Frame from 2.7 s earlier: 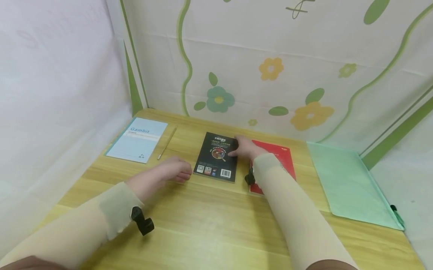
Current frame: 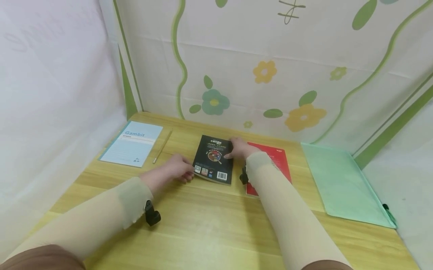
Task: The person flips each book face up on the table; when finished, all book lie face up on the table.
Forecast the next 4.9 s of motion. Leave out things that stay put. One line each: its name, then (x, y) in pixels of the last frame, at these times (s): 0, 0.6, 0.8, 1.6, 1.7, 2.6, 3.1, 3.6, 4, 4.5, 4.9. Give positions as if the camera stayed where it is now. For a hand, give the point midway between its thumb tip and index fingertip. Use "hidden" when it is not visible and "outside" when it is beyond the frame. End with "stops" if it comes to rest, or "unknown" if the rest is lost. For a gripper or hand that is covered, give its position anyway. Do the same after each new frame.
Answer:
black book with illustrated front cover: (214, 159) (215, 159) (215, 160) (215, 160) (216, 159) (217, 159) (219, 159) (221, 156) stops
right hand: (227, 147) (227, 146) (228, 143) (237, 139) (238, 139) (237, 134) (238, 134) (239, 132) (240, 129) stops

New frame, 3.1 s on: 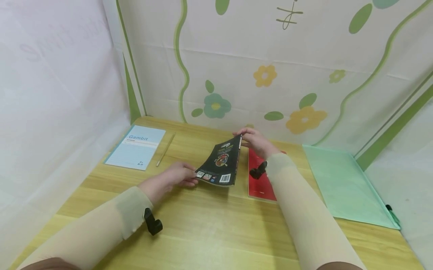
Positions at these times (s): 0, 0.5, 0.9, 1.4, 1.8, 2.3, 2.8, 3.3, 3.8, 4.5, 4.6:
black book with illustrated front cover: (221, 161) (223, 158) (224, 157) (224, 156) (223, 157) (221, 155) (220, 150) stops
right hand: (240, 136) (240, 134) (241, 131) (241, 130) (241, 129) (242, 128) stops

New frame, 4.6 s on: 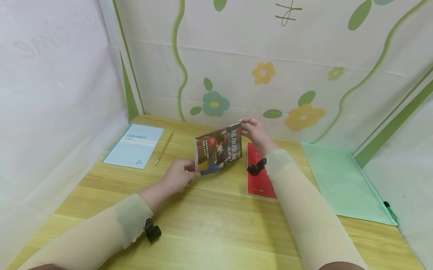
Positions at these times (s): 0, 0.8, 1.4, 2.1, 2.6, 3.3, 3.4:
left hand: (199, 175) (199, 178) (204, 182) (207, 185) (210, 186) stops
right hand: (241, 123) (239, 123) (238, 124) (235, 123) (233, 122) (226, 122) (225, 123)

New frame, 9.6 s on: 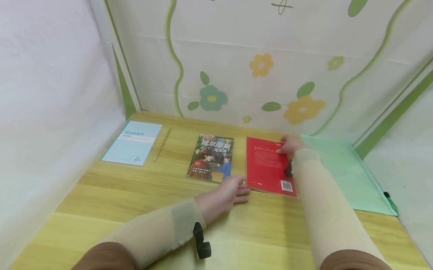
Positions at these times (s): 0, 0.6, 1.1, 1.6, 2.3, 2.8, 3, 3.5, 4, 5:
right hand: (281, 147) (280, 147) (280, 147) (280, 147) (286, 141) (287, 141) (288, 139) (289, 137) (291, 134) (295, 130)

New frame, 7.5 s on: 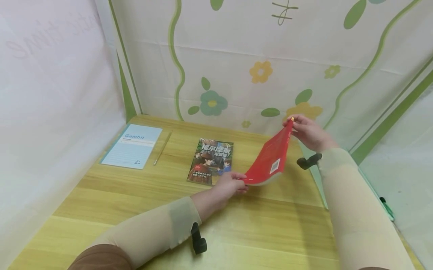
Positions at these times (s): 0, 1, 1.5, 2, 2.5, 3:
left hand: (248, 185) (249, 182) (249, 181) (249, 182) (256, 187) (269, 196)

